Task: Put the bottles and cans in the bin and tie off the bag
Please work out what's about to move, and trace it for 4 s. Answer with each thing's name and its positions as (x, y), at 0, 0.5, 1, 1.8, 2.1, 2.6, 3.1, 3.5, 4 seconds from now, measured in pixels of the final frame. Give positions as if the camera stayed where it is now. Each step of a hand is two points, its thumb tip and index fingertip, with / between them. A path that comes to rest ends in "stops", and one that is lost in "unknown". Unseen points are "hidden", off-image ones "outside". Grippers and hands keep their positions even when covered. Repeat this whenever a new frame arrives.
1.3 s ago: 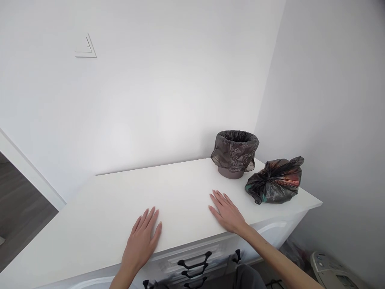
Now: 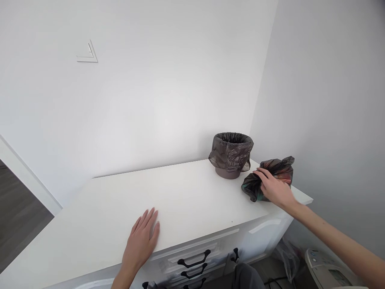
dark trash bag filled with bottles and cans: (270, 180) (256, 188) (206, 203) (217, 204) (217, 203) (215, 203) (225, 208) (224, 208) (216, 208)
left hand: (158, 226)/(158, 211) (158, 226)/(158, 211) (156, 227)/(158, 214) (193, 193)/(197, 193) (189, 195)/(190, 189) (178, 187)/(178, 191) (176, 195)/(176, 187) (187, 191)/(187, 190) (168, 175)/(173, 172)
right hand: (263, 183)/(254, 173) (257, 190)/(252, 191) (220, 210)/(209, 201) (220, 207)/(221, 209) (230, 210)/(230, 208) (229, 202)/(229, 206) (239, 208)/(243, 208) (245, 208)/(247, 198) (202, 222)/(201, 223)

